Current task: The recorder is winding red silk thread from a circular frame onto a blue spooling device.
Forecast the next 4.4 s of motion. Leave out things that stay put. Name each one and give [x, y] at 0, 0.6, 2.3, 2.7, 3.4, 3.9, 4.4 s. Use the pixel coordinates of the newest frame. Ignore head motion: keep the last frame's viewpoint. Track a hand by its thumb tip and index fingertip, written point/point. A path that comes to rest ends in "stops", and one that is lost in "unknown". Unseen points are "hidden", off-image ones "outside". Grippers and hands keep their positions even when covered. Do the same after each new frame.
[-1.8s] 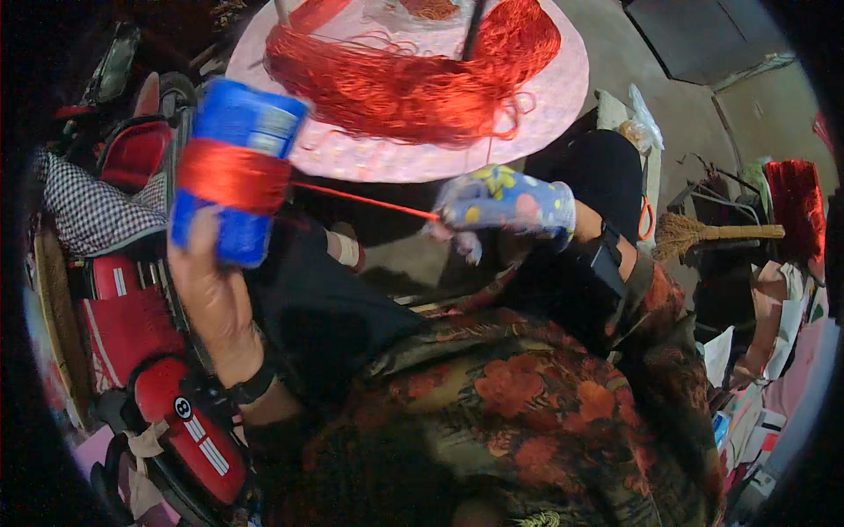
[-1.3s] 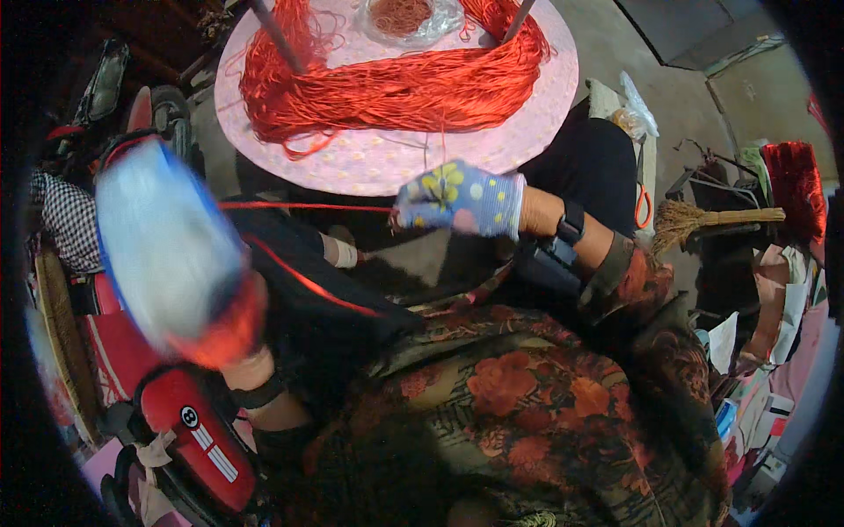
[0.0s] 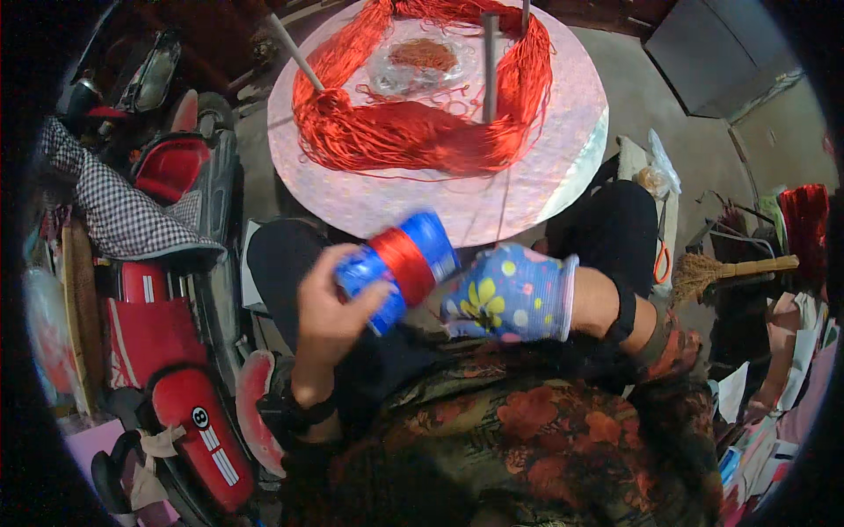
blue plastic pack used as a spool: [397, 270] [400, 283] [300, 266] [289, 271] [257, 229] [417, 271] [375, 377]
skein of red silk thread: [406, 138] [441, 121] [441, 141] [421, 159] [443, 132] [438, 128] [427, 132]
left hand: [384, 294]/[366, 261] [387, 304]/[374, 264] [251, 301]/[289, 257] [246, 302]/[276, 262] [231, 270]/[232, 242] [397, 297]/[388, 253] [310, 361]/[349, 305]
right hand: [464, 324]/[464, 313] [464, 317]/[463, 307] [449, 329]/[442, 327] [446, 326]/[442, 323] [507, 369]/[486, 355] [495, 309]/[494, 313] [483, 308]/[482, 310]

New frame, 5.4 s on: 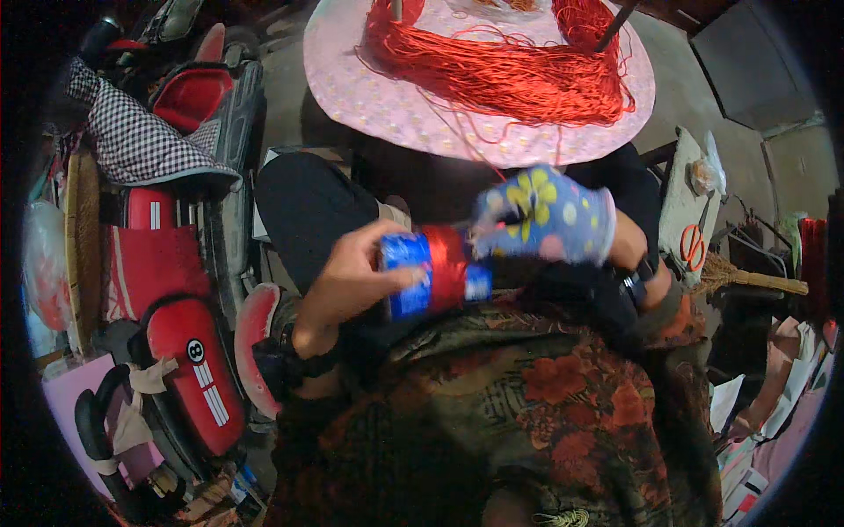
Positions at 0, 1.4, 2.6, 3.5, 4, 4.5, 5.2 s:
blue plastic pack used as a spool: [435, 270] [420, 130] [476, 279] [376, 198] [482, 290] [486, 294] [424, 258]
skein of red silk thread: [501, 79] [572, 74] [505, 80] [501, 87] [483, 67] [504, 55] [532, 68]
left hand: [418, 274]/[416, 240] [372, 153]/[386, 125] [453, 292]/[454, 243] [325, 230]/[365, 168] [440, 301]/[457, 236] [448, 295]/[461, 243] [339, 201]/[391, 178]
right hand: [490, 248]/[487, 242] [517, 250]/[518, 237] [535, 253]/[531, 236] [535, 212]/[532, 207] [533, 220]/[525, 213] [523, 217]/[515, 211] [549, 181]/[537, 180]

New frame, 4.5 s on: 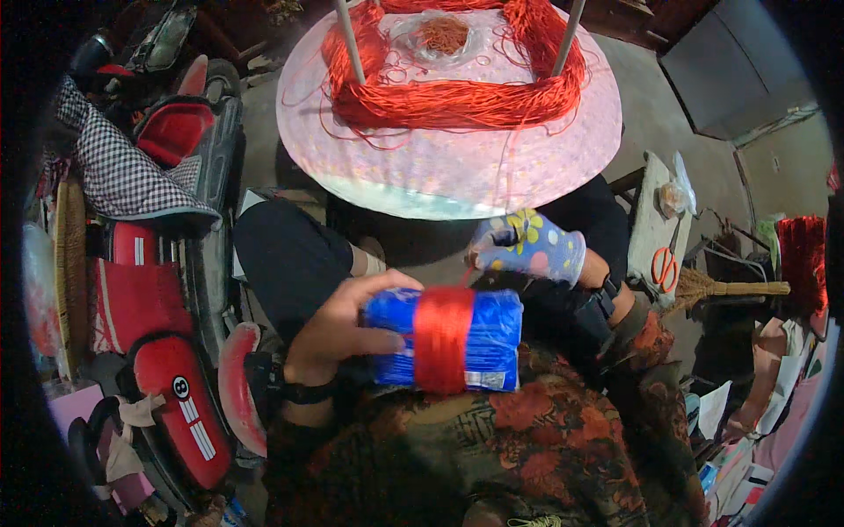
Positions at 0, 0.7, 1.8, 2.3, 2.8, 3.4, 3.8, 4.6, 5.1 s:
blue plastic pack used as a spool: [444, 340] [385, 310] [447, 356] [453, 333] [440, 310] [453, 312] [404, 236] [407, 386] [102, 293]
skein of red silk thread: [455, 104] [484, 113] [450, 130] [453, 143] [440, 120] [455, 112] [470, 118] [480, 123] [474, 112]
left hand: [408, 344]/[419, 294] [303, 262]/[351, 234] [410, 356]/[430, 301] [424, 342]/[432, 297] [418, 322]/[420, 277] [429, 312]/[429, 276] [365, 244]/[375, 224] [377, 374]/[413, 317] [130, 331]/[141, 251]
right hand: [479, 263]/[471, 257] [503, 225]/[493, 224] [504, 237]/[501, 227] [486, 274]/[486, 261] [482, 306]/[480, 291] [477, 272]/[475, 262] [479, 305]/[473, 292] [485, 210]/[479, 200] [448, 266]/[450, 261]

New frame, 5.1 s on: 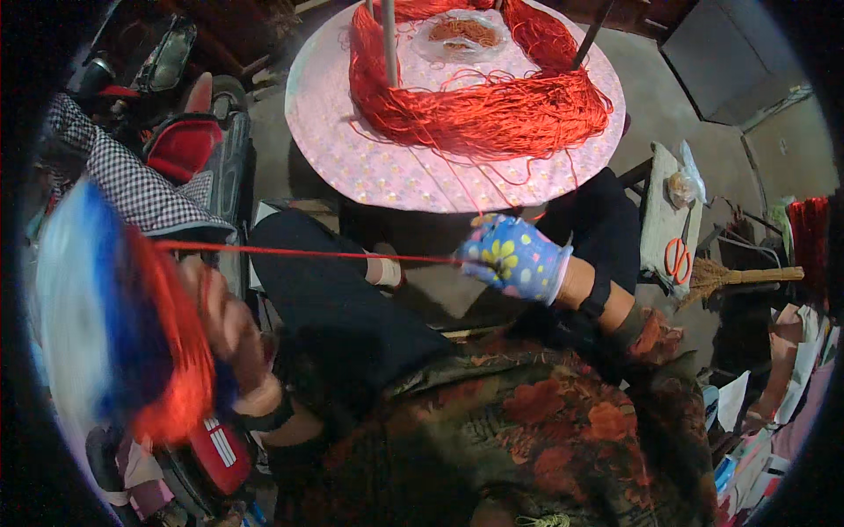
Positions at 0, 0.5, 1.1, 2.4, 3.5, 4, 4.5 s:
blue plastic pack used as a spool: [125, 316] [354, 402] [158, 281] [400, 243] [453, 329] [429, 293] [417, 273]
skein of red silk thread: [481, 116] [416, 157] [450, 146] [465, 136] [453, 156] [442, 143] [458, 123]
left hand: [157, 351]/[163, 273] [343, 410]/[355, 363] [170, 313]/[179, 268] [351, 260]/[370, 224] [426, 331]/[432, 299] [418, 308]/[410, 272] [409, 285]/[396, 252]
right hand: [465, 268]/[467, 263] [406, 281]/[405, 266] [555, 268]/[551, 261] [482, 291]/[473, 279] [478, 236]/[477, 228] [485, 284]/[481, 278] [486, 310]/[476, 299]

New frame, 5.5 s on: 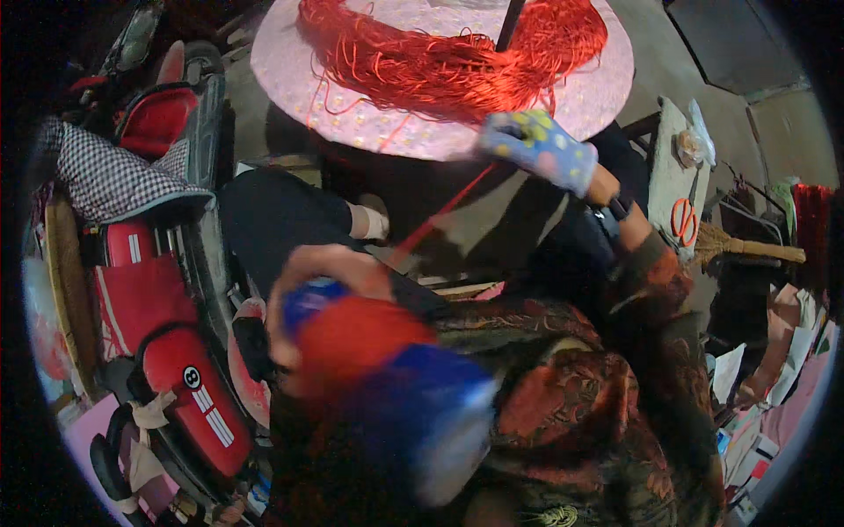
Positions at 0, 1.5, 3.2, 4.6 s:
blue plastic pack used as a spool: [389, 382] [411, 234] [414, 291] [440, 336]
skein of red silk thread: [451, 76] [424, 97] [446, 52] [449, 78]
left hand: [342, 366]/[374, 284] [401, 243]/[388, 214] [373, 285]/[384, 231] [352, 305]/[398, 238]
right hand: [492, 160]/[482, 150] [475, 254]/[470, 246] [482, 168]/[470, 172] [492, 213]/[480, 200]

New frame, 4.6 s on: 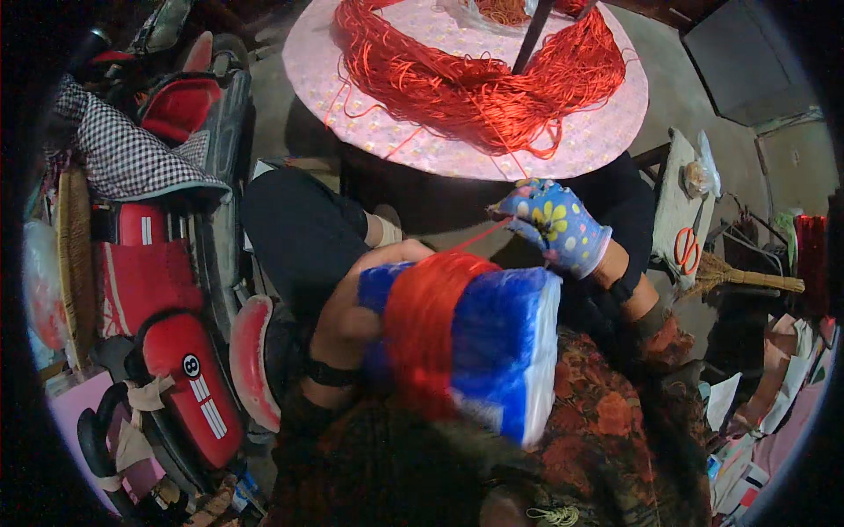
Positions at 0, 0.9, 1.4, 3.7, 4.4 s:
blue plastic pack used as a spool: [458, 343] [471, 281] [495, 371] [473, 317] [461, 288]
skein of red silk thread: [481, 99] [475, 108] [472, 104] [467, 79] [490, 82]
left hand: [378, 306]/[424, 247] [424, 280]/[444, 244] [445, 349]/[487, 306] [421, 292]/[448, 251] [400, 282]/[428, 241]
right hand: [511, 232]/[500, 218] [510, 218]/[499, 218] [555, 244]/[550, 230] [511, 198]/[505, 196] [511, 221]/[498, 203]

